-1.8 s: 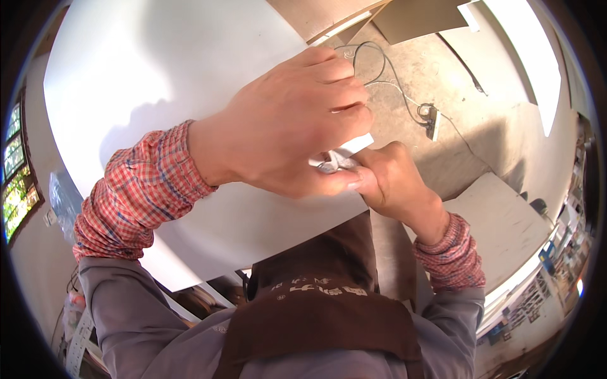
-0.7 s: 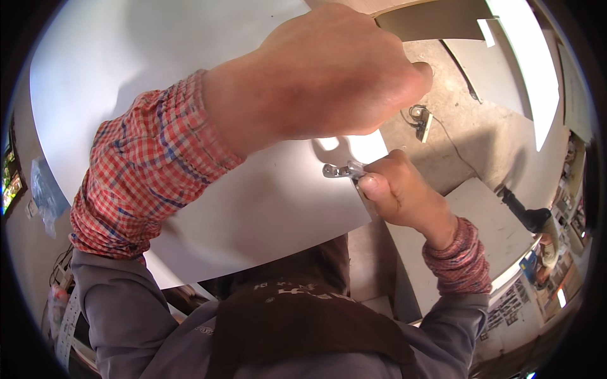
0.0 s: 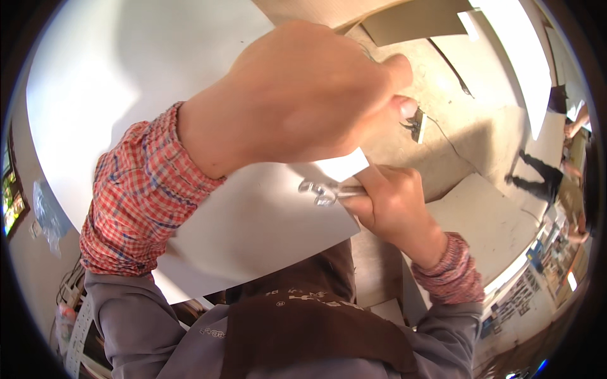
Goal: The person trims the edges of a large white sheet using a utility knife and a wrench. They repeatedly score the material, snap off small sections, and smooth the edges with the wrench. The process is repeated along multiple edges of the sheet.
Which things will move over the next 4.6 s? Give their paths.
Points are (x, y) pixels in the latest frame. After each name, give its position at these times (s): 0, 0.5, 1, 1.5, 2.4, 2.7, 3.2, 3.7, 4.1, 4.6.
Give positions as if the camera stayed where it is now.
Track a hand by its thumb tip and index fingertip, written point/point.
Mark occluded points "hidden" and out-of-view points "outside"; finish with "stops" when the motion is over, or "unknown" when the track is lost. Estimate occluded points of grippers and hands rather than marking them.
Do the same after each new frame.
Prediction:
silver open-end wrench: (341, 191) (341, 184) (333, 185) (398, 211) (343, 196) (345, 198) (392, 244) (436, 100) (363, 189) (363, 196)
left hand: (385, 107)/(383, 84) (401, 116)/(397, 84) (397, 106)/(380, 92) (379, 105)/(359, 97) (365, 86)/(362, 77) (354, 85)/(352, 76) (378, 98)/(365, 83) (359, 100)/(358, 98) (378, 116)/(378, 95) (376, 129)/(374, 96)
right hand: (335, 186)/(360, 178) (346, 194)/(362, 195) (344, 198)/(358, 197) (398, 223)/(399, 230) (347, 206)/(367, 208) (353, 210)/(377, 203) (390, 263)/(391, 249) (441, 116)/(444, 151) (370, 197)/(378, 199) (366, 207)/(386, 202)

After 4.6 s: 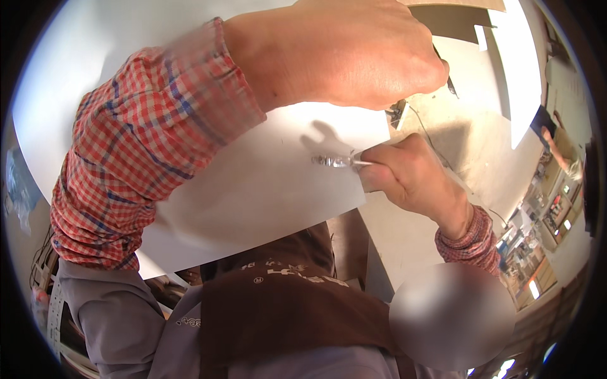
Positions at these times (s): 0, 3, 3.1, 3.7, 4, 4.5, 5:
blue utility knife: hidden (384, 133) (385, 133) (394, 125) (382, 137) (393, 128) (380, 142)
left hand: (387, 88)/(387, 56) (315, 78)/(344, 70) (316, 78)/(344, 71) (312, 78)/(330, 75) (294, 91)/(315, 85) (296, 89)/(319, 78) (283, 99)/(313, 88)
right hand: (355, 174)/(375, 172) (382, 164)/(395, 125) (382, 163)/(394, 125) (379, 159)/(392, 127) (369, 168)/(384, 134) (378, 164)/(390, 129) (369, 172)/(379, 140)

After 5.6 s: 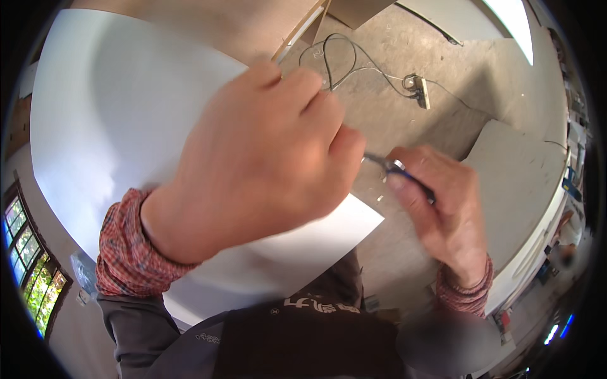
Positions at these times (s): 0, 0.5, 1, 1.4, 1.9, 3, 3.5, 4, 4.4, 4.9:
blue utility knife: (402, 174) (387, 167) (376, 187) (378, 191) (377, 190) (389, 179) (382, 185) (374, 170) (376, 169) (385, 181)
left hand: (295, 151)/(303, 143) (287, 171)/(296, 162) (283, 202)/(290, 192) (285, 203)/(292, 198) (292, 214)/(296, 207) (304, 217)/(307, 214) (302, 225)/(305, 220) (299, 221)/(300, 215) (304, 221)/(303, 216) (311, 230)/(311, 221)
right hand: (395, 181)/(397, 164) (397, 182)/(393, 162) (389, 199)/(384, 175) (391, 198)/(385, 178) (398, 193)/(385, 174) (406, 178)/(393, 164) (404, 180)/(390, 168) (397, 169)/(385, 159) (398, 170)/(387, 159) (413, 175)/(391, 163)

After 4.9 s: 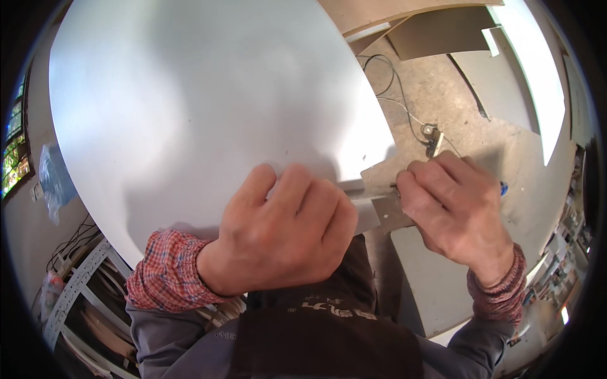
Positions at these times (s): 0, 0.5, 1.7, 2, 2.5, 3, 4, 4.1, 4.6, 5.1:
blue utility knife: (396, 190) (396, 186) (430, 206) (427, 179) (376, 169) (385, 200) (377, 168) (421, 144) (424, 150) (419, 237)
left hand: (305, 210)/(311, 199) (306, 211)/(314, 200) (343, 209)/(338, 155) (359, 315)/(369, 295) (278, 64)/(262, 4) (279, 62)/(266, 1) (285, 67)/(289, 5) (284, 68)/(288, 7) (303, 80)/(303, 16) (347, 271)/(360, 240)
right hand: (419, 199)/(409, 176) (413, 196)/(410, 181) (429, 218)/(425, 204) (418, 184)/(412, 174) (377, 178)/(373, 171) (391, 195)/(387, 186) (385, 167)/(385, 162) (404, 159)/(404, 156) (420, 153)/(411, 150) (432, 201)/(407, 201)

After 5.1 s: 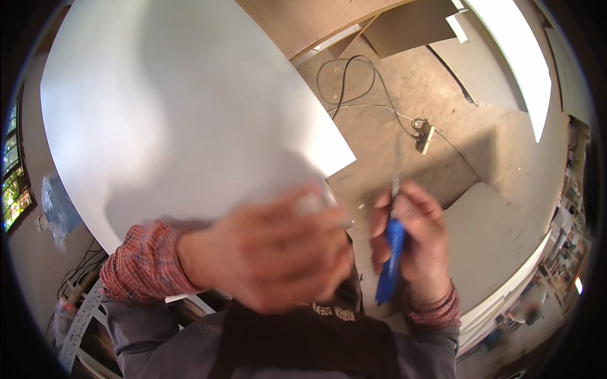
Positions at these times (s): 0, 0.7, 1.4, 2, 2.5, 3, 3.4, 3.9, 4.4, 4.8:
blue utility knife: (394, 232) (372, 234) (359, 193) (351, 183) (354, 178) (382, 161) (423, 151) (350, 183) (349, 181) (344, 181)
left hand: (325, 268)/(335, 240) (306, 167)/(327, 114) (320, 127)/(326, 93) (324, 117)/(328, 87) (326, 115)/(328, 88) (321, 110)/(324, 85) (320, 120)/(328, 95) (318, 110)/(330, 88) (292, 171)/(303, 155) (278, 174)/(283, 174)
right hand: (403, 197)/(379, 200) (387, 189)/(366, 196) (362, 202)/(362, 193) (360, 191)/(359, 188) (361, 192)/(357, 189) (374, 178)/(373, 173) (412, 147)/(407, 144) (363, 195)/(361, 186) (367, 201)/(363, 176) (364, 207)/(360, 184)

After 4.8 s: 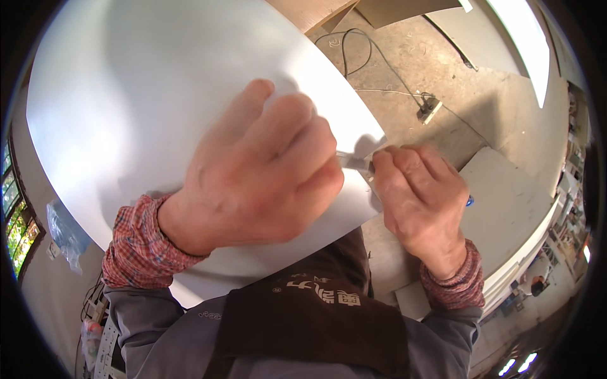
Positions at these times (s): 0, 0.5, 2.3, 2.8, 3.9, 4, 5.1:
silver open-end wrench: hidden hidden hidden outside (363, 131) (363, 133) (365, 127)
blue utility knife: (372, 167) (369, 174) hidden hidden outside stops
left hand: (292, 163)/(299, 164) (289, 170)/(294, 172) (263, 96)/(267, 34) (221, 158)/(205, 147) (301, 218)/(289, 181) (300, 218)/(289, 182) (301, 208)/(290, 174)

